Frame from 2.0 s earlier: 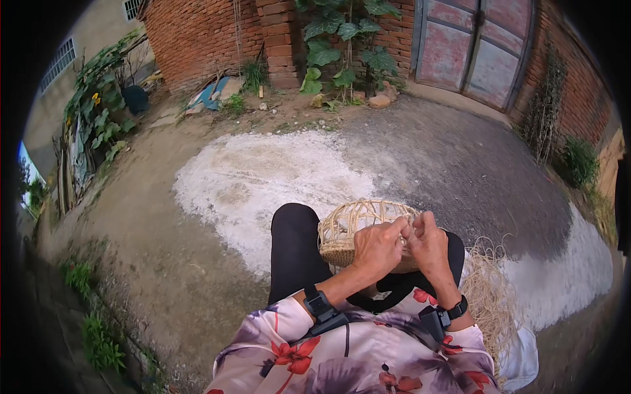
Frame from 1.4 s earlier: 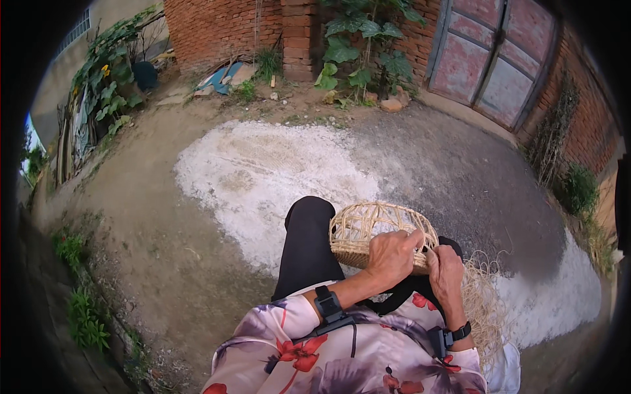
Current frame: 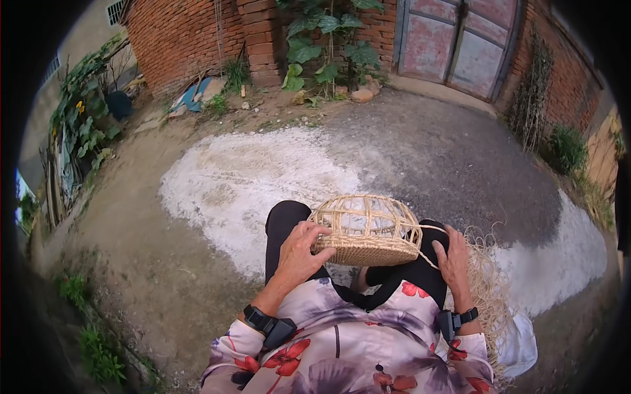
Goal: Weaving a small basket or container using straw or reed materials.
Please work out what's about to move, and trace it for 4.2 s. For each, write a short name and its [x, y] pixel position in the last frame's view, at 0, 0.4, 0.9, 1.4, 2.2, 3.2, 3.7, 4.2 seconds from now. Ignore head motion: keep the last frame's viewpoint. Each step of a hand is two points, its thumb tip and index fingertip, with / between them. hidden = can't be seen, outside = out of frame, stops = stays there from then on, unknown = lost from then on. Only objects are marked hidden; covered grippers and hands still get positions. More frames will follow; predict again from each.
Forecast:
woven straw basket: [365, 230] [377, 228] [369, 228] [368, 229] [378, 225] [378, 228] [370, 227] [367, 229]
twisted straw weaving strand: [434, 229] [448, 247] [431, 258] [447, 221] [434, 214] [420, 228] [408, 240] [395, 229]
left hand: [330, 247]/[326, 233] [347, 248]/[343, 232] [378, 238]/[382, 232] [396, 236]/[396, 234] [376, 225]/[379, 220] [357, 202]/[343, 173] [390, 236]/[392, 234] [371, 237]/[371, 225]
right hand: [438, 240]/[445, 235] [457, 253]/[460, 260] [441, 269]/[432, 281] [421, 222]/[419, 220] [388, 224]/[391, 215] [421, 232]/[421, 231] [424, 235]/[420, 235] [406, 228]/[402, 224]

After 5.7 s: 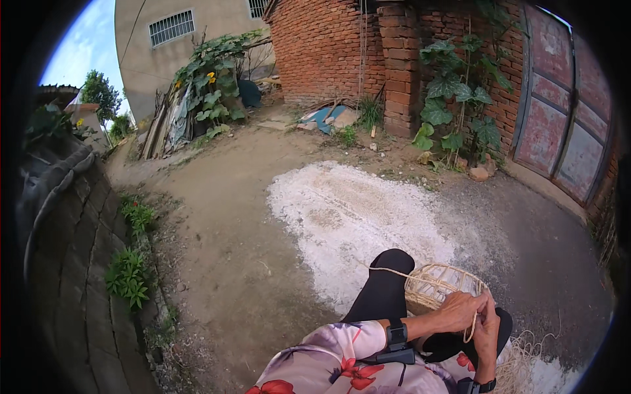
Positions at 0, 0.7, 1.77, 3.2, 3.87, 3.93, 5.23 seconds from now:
woven straw basket: [446, 292] [460, 298] [447, 296] [447, 288] stops
twisted straw weaving strand: [471, 320] [477, 317] [496, 343] [486, 338] stops
left hand: [477, 314]/[477, 304] [494, 318]/[496, 309] [434, 300]/[436, 296] [391, 362]/[389, 368] [314, 384]/[349, 368] [319, 379]/[352, 363] [401, 338]/[413, 319]
right hand: [477, 318]/[486, 289] [494, 317]/[497, 309] [516, 359]/[520, 357] outside outside/[345, 393] outside/[349, 383] [402, 377]/[370, 340]

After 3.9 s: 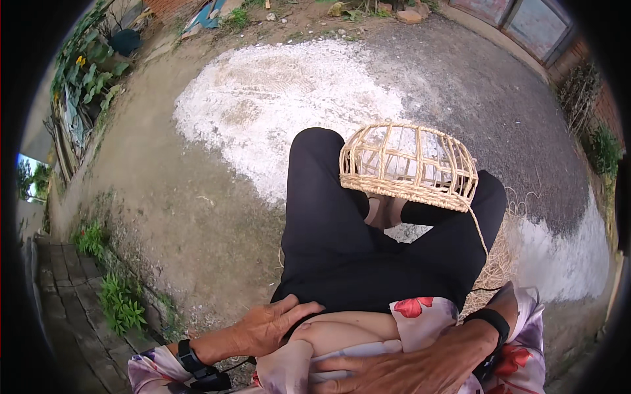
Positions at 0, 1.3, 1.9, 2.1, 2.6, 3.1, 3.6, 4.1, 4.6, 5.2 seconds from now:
twisted straw weaving strand: [479, 231] [479, 231] [479, 231] [479, 231] [479, 231] [479, 231] [484, 206] [490, 202] [491, 193] [484, 194]
left hand: [297, 338]/[321, 310] [367, 255]/[374, 226] [399, 258]/[420, 241] [381, 259]/[400, 248] [285, 313]/[301, 278] [275, 239]/[280, 239] [414, 187]/[432, 174] [420, 199]/[426, 179] [419, 192]/[420, 186] [419, 189]/[425, 181]
right hand: outside outside/[302, 363] outside/[391, 377] [409, 365]/[381, 339] [412, 300]/[391, 271] [440, 245]/[436, 249] [474, 203]/[459, 198] [480, 197]/[472, 198] [465, 189]/[458, 191] [439, 189]/[435, 181]

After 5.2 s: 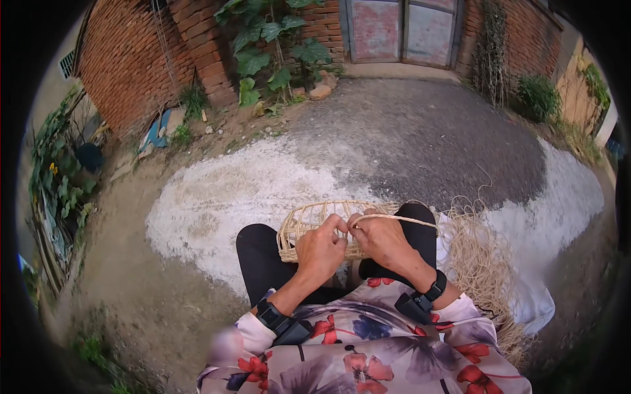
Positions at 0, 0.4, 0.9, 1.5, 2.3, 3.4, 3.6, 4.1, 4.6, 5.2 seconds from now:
woven straw basket: [335, 231] [337, 229] [341, 230] [343, 233] [349, 236] [351, 235] [351, 235] [348, 235] [348, 232] [337, 233]
twisted straw weaving strand: [391, 217] [392, 257] [396, 255] [399, 265] [430, 248] [424, 242] [424, 242] [427, 235] [417, 228] [389, 208]
left hand: [341, 240]/[342, 232] [342, 236]/[340, 230] [344, 241]/[345, 231] [361, 236]/[365, 230] [347, 335]/[329, 331] [334, 306]/[332, 300] [340, 275]/[340, 271] [369, 238]/[378, 230] [345, 243]/[346, 231] [337, 240]/[335, 240]
right hand: [354, 232]/[349, 227] [352, 233]/[352, 233] [357, 236]/[355, 232] [371, 236]/[369, 218] [396, 242]/[394, 241] [403, 322]/[405, 314] [413, 274]/[409, 277] [416, 234]/[403, 241] [393, 233]/[386, 244] [372, 217]/[367, 218]

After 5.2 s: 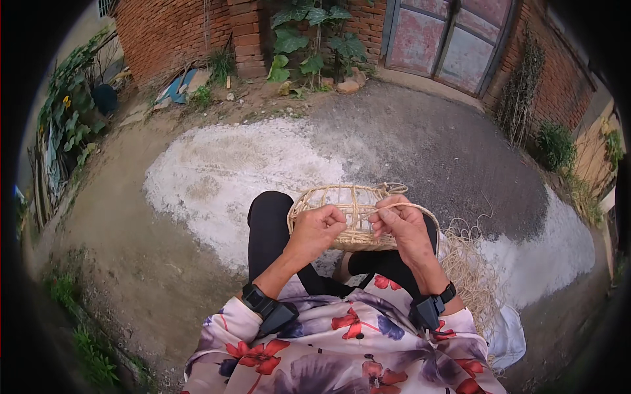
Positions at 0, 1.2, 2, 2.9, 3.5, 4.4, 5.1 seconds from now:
twisted straw weaving strand: [402, 204] [353, 211] [319, 217] [420, 228] [420, 227] [399, 226] [404, 205]
left hand: [344, 224]/[341, 224] [361, 223]/[357, 221] [363, 223]/[367, 216] [356, 234]/[355, 222] [375, 228]/[378, 218] [352, 222]/[351, 218] [353, 224]/[351, 220]
right hand: [385, 208]/[379, 209] [408, 220]/[404, 224] [377, 221]/[374, 218] [441, 230]/[438, 232] [417, 224]/[403, 223] [365, 213]/[360, 209] [373, 207]/[366, 207]

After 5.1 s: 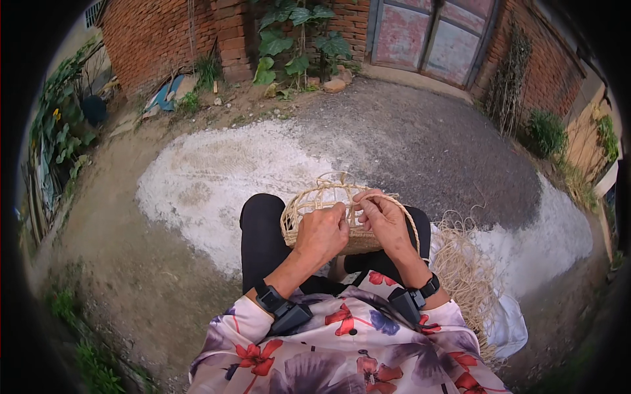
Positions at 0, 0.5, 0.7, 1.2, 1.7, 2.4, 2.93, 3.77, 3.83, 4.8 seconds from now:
twisted straw weaving strand: [392, 200] [388, 243] [390, 242] [396, 232] [407, 214] [394, 205] [389, 236] [403, 207] [435, 205] [394, 251]
left hand: [342, 221]/[341, 218] [343, 225]/[342, 223] [343, 227]/[340, 228] [347, 235]/[343, 224] [363, 223]/[369, 212] [340, 223]/[339, 220] [349, 224]/[347, 226] [338, 211]/[338, 210] [341, 212]/[342, 210] [356, 223]/[358, 219]
right hand: [362, 203]/[354, 203] [354, 224]/[355, 213] [359, 224]/[357, 198] [365, 226]/[369, 204] [430, 209]/[408, 215] [361, 207]/[358, 204] [367, 216]/[363, 200] [417, 217]/[412, 215] [427, 214]/[415, 218] [366, 221]/[364, 220]

